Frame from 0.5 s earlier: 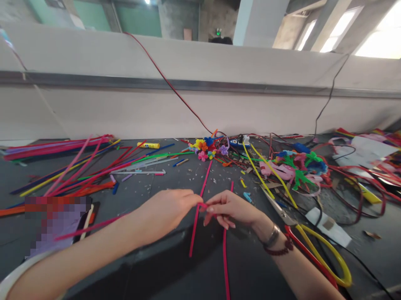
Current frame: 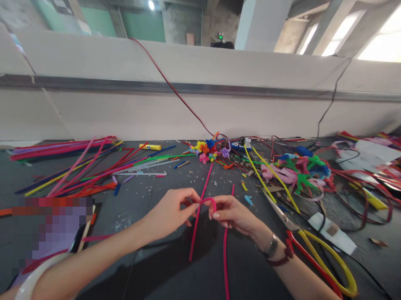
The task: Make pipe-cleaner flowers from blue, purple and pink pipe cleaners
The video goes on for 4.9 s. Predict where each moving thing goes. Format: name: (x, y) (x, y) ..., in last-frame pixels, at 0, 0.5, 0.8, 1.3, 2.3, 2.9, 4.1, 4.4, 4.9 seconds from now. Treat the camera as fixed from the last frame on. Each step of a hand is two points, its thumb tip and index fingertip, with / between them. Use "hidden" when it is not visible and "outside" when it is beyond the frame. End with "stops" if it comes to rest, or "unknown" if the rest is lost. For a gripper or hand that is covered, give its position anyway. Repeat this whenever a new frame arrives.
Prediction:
long pink pipe cleaner: (125, 233) (169, 253) (179, 252) (175, 254) (167, 252) (170, 254) (146, 263) (146, 266) (148, 262)
left hand: (200, 204)/(202, 208) (208, 219)/(211, 212) (209, 223)/(214, 211) (203, 216)/(207, 206) (206, 218)/(204, 225) (204, 216)/(200, 226) (202, 216)/(207, 217) stops
right hand: (212, 216)/(205, 206) (210, 211)/(207, 209) (209, 209)/(205, 204) (209, 207)/(208, 209) (207, 222)/(198, 216) (210, 219)/(202, 206) (206, 208)/(207, 210) (204, 215)/(201, 209) (204, 218)/(198, 212)

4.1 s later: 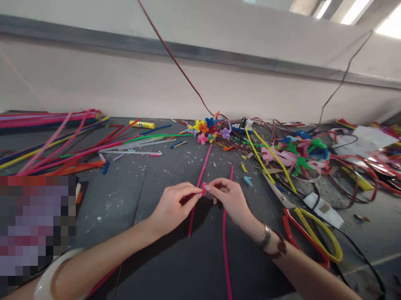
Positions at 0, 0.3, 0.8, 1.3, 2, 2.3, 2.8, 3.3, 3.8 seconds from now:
long pink pipe cleaner: (141, 242) (141, 245) (143, 240) (145, 238) (156, 234) (157, 233) (156, 229) (213, 238) (217, 240)
left hand: (201, 195)/(207, 196) (201, 196)/(205, 198) (201, 197)/(205, 197) (203, 194)/(198, 187) (204, 199)/(203, 193) stops
right hand: (206, 187)/(207, 190) (204, 194)/(200, 188) (204, 197)/(197, 191) (207, 191)/(199, 190) (205, 190)/(204, 194) (206, 190)/(204, 194) (212, 195)/(203, 193) (203, 198)/(201, 203) (200, 202)/(199, 201)

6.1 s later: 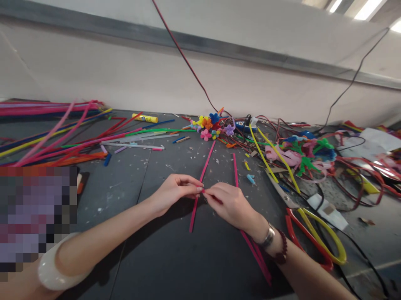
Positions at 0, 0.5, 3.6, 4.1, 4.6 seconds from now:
long pink pipe cleaner: (246, 236) (250, 232) (171, 242) (167, 245) (180, 231)
red and yellow handled scissors: (301, 217) (301, 217) hidden (272, 250) (301, 217)
small pink pipe-cleaner loop: hidden hidden (216, 196) (229, 187) (229, 187)
left hand: (203, 190)/(205, 187) (204, 190)/(207, 189) (202, 222)/(209, 230) (200, 218)/(208, 229) (199, 238)/(220, 233)

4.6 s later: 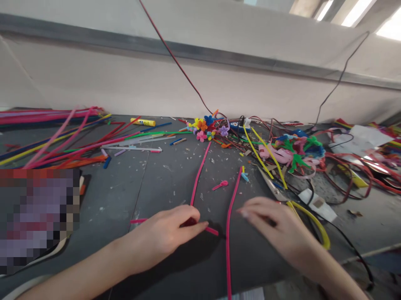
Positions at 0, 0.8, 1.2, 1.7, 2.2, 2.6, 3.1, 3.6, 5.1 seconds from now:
long pink pipe cleaner: (175, 224) (175, 219) (175, 202) (173, 203) (174, 208) (172, 209) (174, 209) (174, 205) (176, 204)
left hand: (193, 230)/(212, 225) (194, 198)/(197, 202) (190, 200)/(194, 205) (181, 198)/(188, 192) (188, 204)/(195, 210) (192, 208)/(192, 216) (187, 205)/(192, 210) (190, 205)/(192, 212) (188, 204)/(191, 207)

